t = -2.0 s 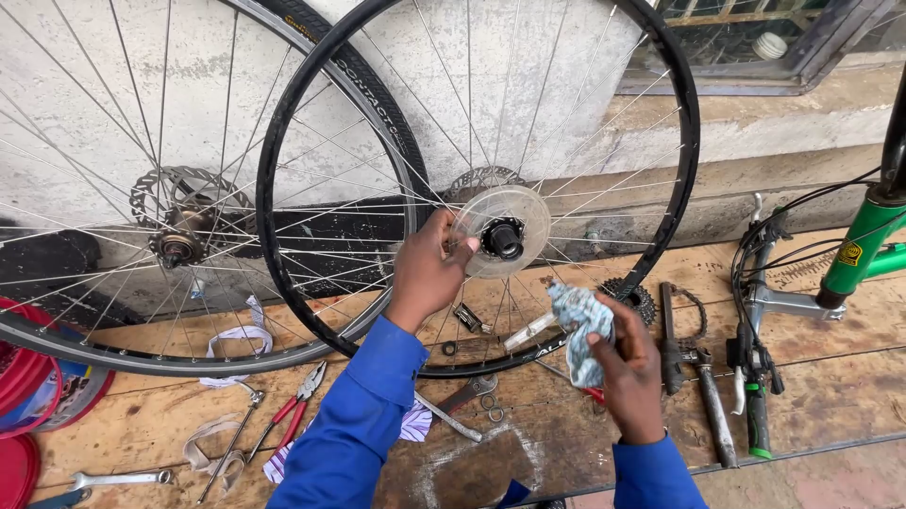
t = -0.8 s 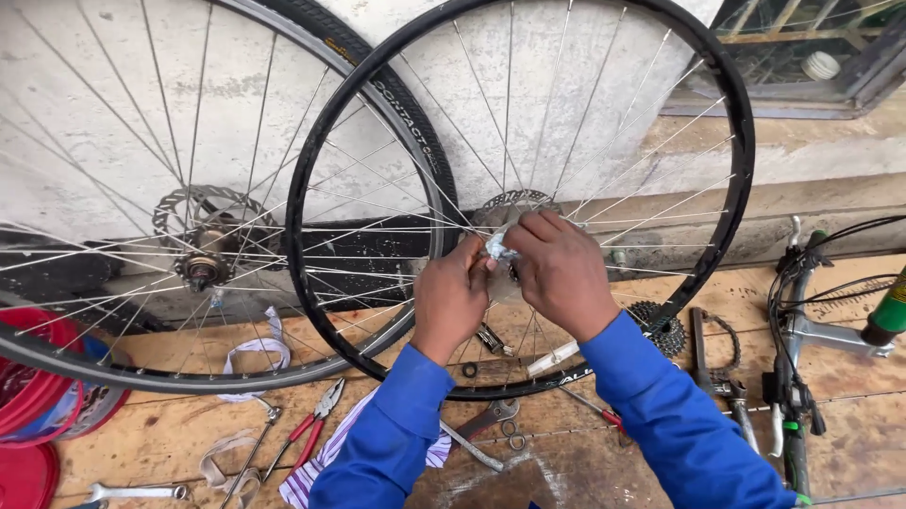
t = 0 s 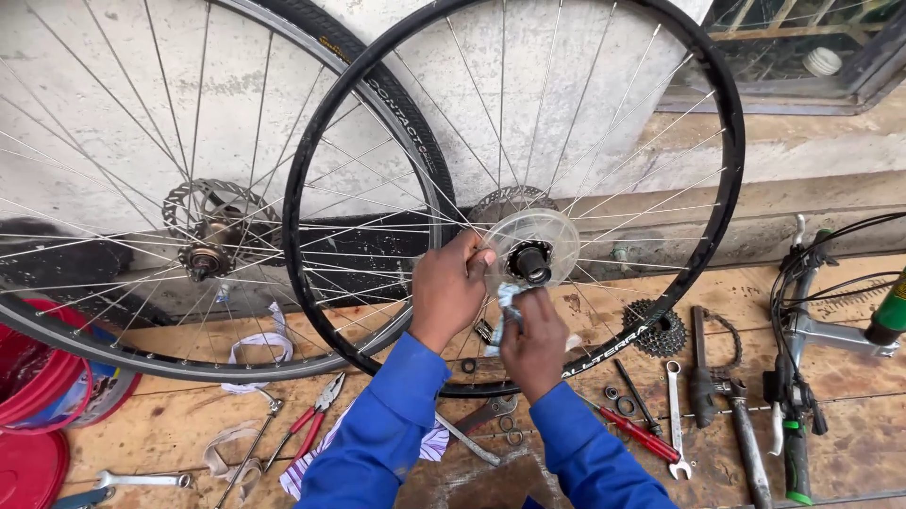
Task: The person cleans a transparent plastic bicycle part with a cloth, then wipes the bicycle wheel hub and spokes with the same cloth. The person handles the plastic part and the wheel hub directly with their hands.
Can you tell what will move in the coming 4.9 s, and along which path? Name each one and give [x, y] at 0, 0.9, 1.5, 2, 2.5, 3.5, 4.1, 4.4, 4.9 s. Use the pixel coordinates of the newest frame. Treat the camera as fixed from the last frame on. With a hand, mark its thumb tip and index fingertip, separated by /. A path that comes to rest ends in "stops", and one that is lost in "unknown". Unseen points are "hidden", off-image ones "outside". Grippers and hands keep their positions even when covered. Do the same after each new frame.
blue-and-white checked cloth: [505, 308] [567, 314] [568, 299] [577, 310] [577, 310] [572, 311] [571, 311] [567, 311] [575, 299]
right hand: [515, 308]/[512, 311] [580, 267]/[578, 259] [580, 251]/[577, 256] [558, 259]/[558, 272] [565, 266]/[564, 264] [568, 266]/[573, 269] [569, 265]/[571, 266] [568, 260]/[583, 250] [546, 240]/[550, 206]

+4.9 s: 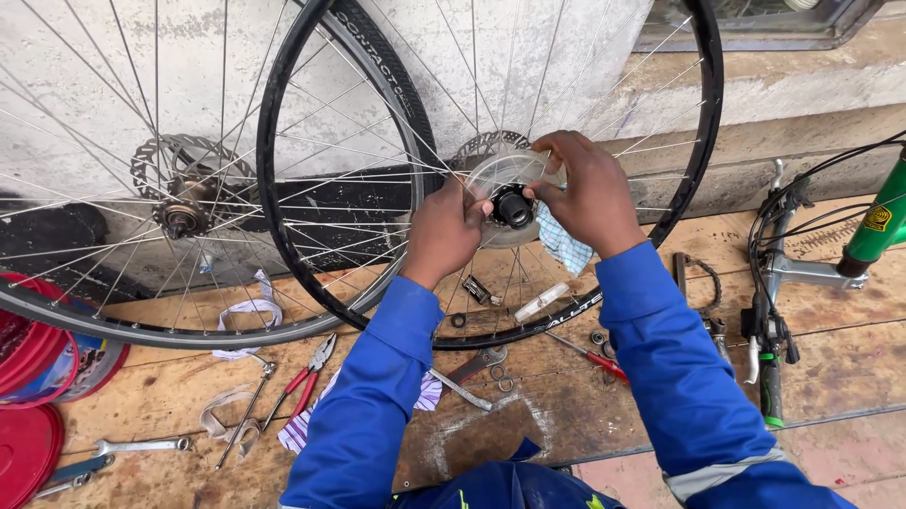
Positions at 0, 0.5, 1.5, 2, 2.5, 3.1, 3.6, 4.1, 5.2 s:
blue-and-white checked cloth: [563, 243] [547, 253] [554, 255] [545, 272] [532, 296] [518, 290] [524, 297] [530, 309] [531, 396]
transparent plastic spoke protector disc: [514, 198] [512, 201] [512, 202] [513, 204] [514, 201] [515, 206] [514, 207] [519, 207] [457, 302]
left hand: [485, 206]/[470, 203] [488, 208]/[473, 205] [483, 210]/[466, 201] [476, 206]/[470, 206] [477, 204]/[472, 206] [483, 204]/[472, 206] [486, 201]/[471, 205] [475, 185]/[483, 190] [393, 311]/[451, 221]
right hand: [533, 186]/[536, 150] [525, 186]/[536, 154] [531, 198]/[540, 172] [539, 214]/[563, 177] [531, 232]/[556, 226] [504, 218]/[541, 207] [515, 237]/[533, 246] [542, 238]/[535, 246] [513, 361]/[518, 337]

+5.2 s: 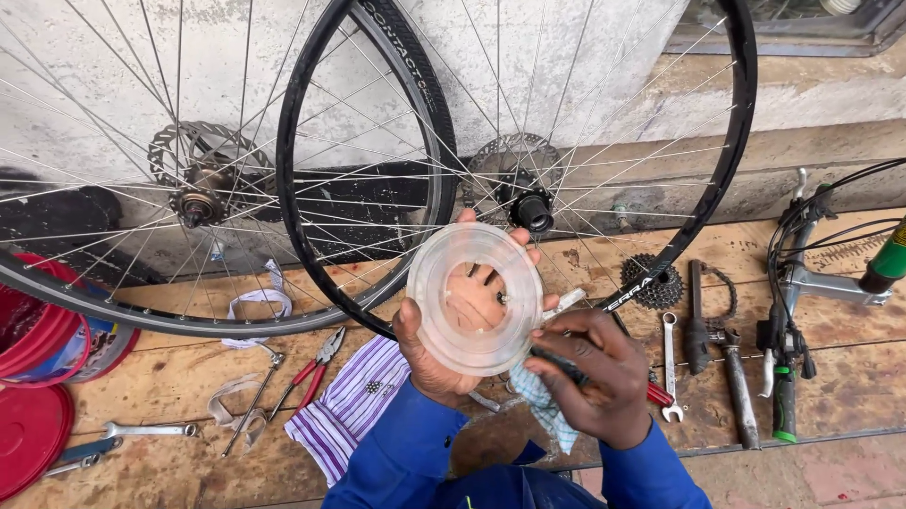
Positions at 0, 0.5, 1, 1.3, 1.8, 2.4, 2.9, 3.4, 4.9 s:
blue-and-white checked cloth: [545, 397] [584, 364] [586, 337] [601, 348] [582, 352] [545, 312] [554, 295] [557, 288] [483, 321]
transparent plastic spoke protector disc: [474, 298] [468, 308] [459, 319] [485, 331] [525, 353] [533, 340] [537, 341] [530, 321] [516, 293]
left hand: [410, 305]/[470, 215] [401, 308]/[475, 224] [399, 317]/[470, 240] [432, 328]/[506, 254] [480, 335]/[554, 275] [503, 298]/[560, 285] [531, 295]/[561, 282] [537, 290]/[570, 289] [472, 290]/[513, 229]
right hand: [528, 361]/[534, 337] [583, 343]/[585, 321] [622, 351]/[632, 303] [648, 360]/[646, 325] [586, 339]/[591, 293] [545, 340]/[521, 330] [554, 313]/[542, 324] [580, 279]/[559, 271] [511, 322]/[485, 318]

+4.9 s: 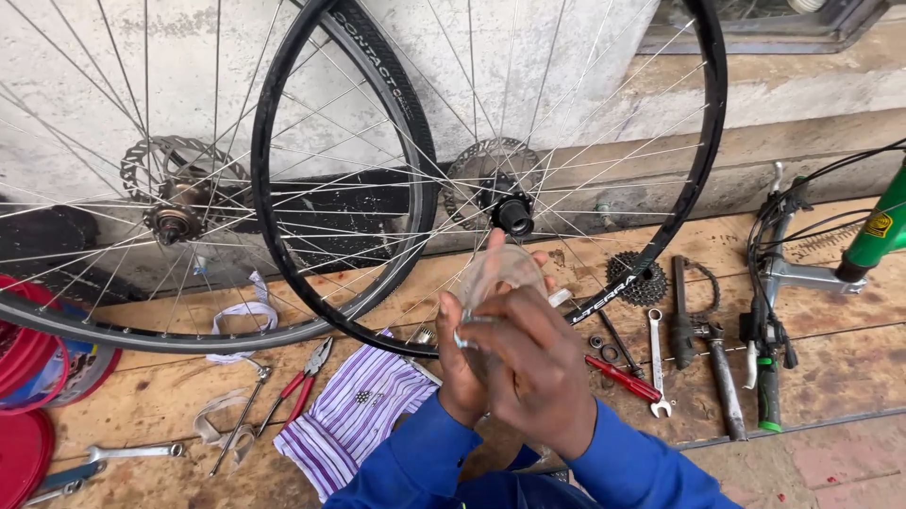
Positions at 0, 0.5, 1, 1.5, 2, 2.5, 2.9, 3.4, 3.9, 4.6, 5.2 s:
blue-and-white checked cloth: [467, 334] [502, 360] [528, 301] [501, 324] [532, 380] [586, 310] [509, 358] [546, 305] [546, 319] [567, 307] [573, 363]
transparent plastic spoke protector disc: [498, 304] [492, 325] [498, 328] [475, 325] [544, 305] [503, 270] [486, 279] [493, 298] [492, 300] [489, 295] [498, 304]
left hand: [455, 303]/[494, 238] [465, 308]/[510, 245] [473, 323]/[505, 243] [428, 307]/[473, 231] [504, 317]/[502, 273] [477, 300]/[489, 281] [465, 295]/[484, 282] [476, 312]/[508, 302] [470, 307]/[504, 291] [459, 305]/[495, 293] [459, 311]/[493, 301]
right hand: [495, 334]/[468, 331] [503, 312]/[486, 310] [553, 278]/[522, 268] [521, 339]/[498, 334] [551, 343]/[532, 322] [611, 278]/[616, 267] [501, 336]/[497, 328] [537, 265]/[539, 260] [536, 290]/[534, 277] [559, 291]/[570, 265] [573, 318]/[568, 317]

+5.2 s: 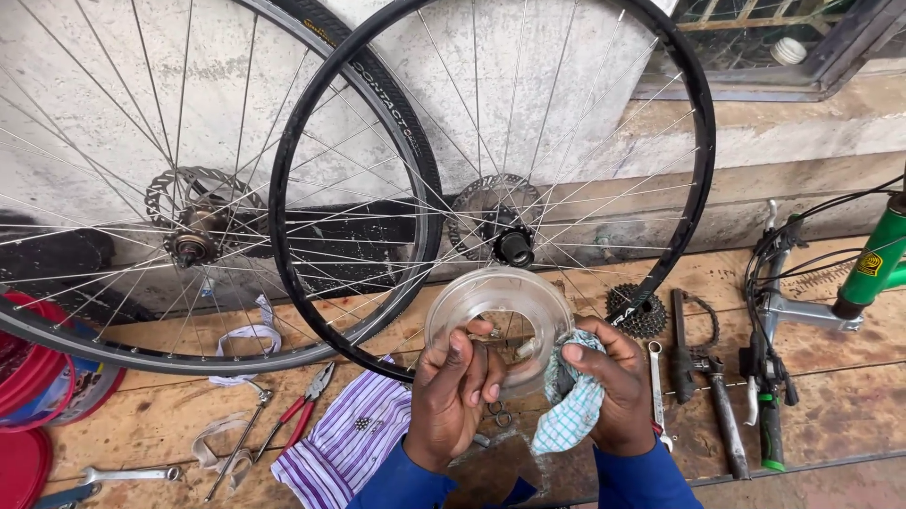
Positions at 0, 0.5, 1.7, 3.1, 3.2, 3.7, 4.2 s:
blue-and-white checked cloth: [571, 393] [599, 387] [599, 383] [617, 378] [617, 382] [615, 401] [588, 378]
transparent plastic spoke protector disc: [498, 332] [507, 352] [514, 376] [526, 355] [526, 365] [519, 397] [509, 352]
left hand: [460, 338]/[493, 330] [476, 347]/[508, 347] [526, 366]/[534, 383] [508, 334]/[512, 376] [507, 346]/[510, 380] [525, 373]/[506, 414] [530, 321]/[521, 292]
right hand: [571, 348]/[566, 347] [576, 344]/[584, 346] [565, 352]/[567, 345] [592, 331]/[589, 332] [588, 334]/[588, 336] [571, 361]/[590, 363] [564, 333]/[566, 333]

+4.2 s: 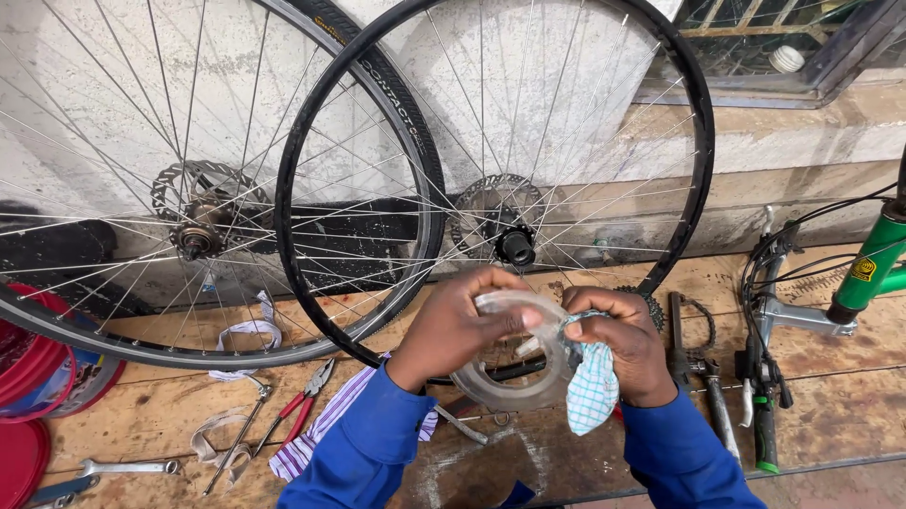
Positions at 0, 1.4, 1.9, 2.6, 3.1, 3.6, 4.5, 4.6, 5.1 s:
blue-and-white checked cloth: [590, 376] [650, 321] [579, 363] [586, 348] [581, 349] [565, 355] [572, 382] [580, 378] [596, 384]
transparent plastic spoke protector disc: [514, 349] [502, 324] [491, 310] [513, 342] [507, 344] [496, 327] [498, 334] [506, 339] [518, 380]
left hand: [535, 319]/[526, 290] [465, 292]/[493, 293] [430, 278]/[454, 295] [467, 314]/[508, 300] [470, 316]/[509, 307] [437, 308]/[447, 345] [439, 313]/[449, 349] [448, 315]/[473, 336] [494, 349]/[530, 342]
right hand: [568, 332]/[569, 332] [695, 273]/[659, 278] [588, 320]/[575, 313] [579, 303]/[584, 309] [565, 306]/[578, 310] [570, 315]/[573, 319] [567, 330]/[566, 345] [573, 328]/[573, 342] [562, 338]/[574, 354]

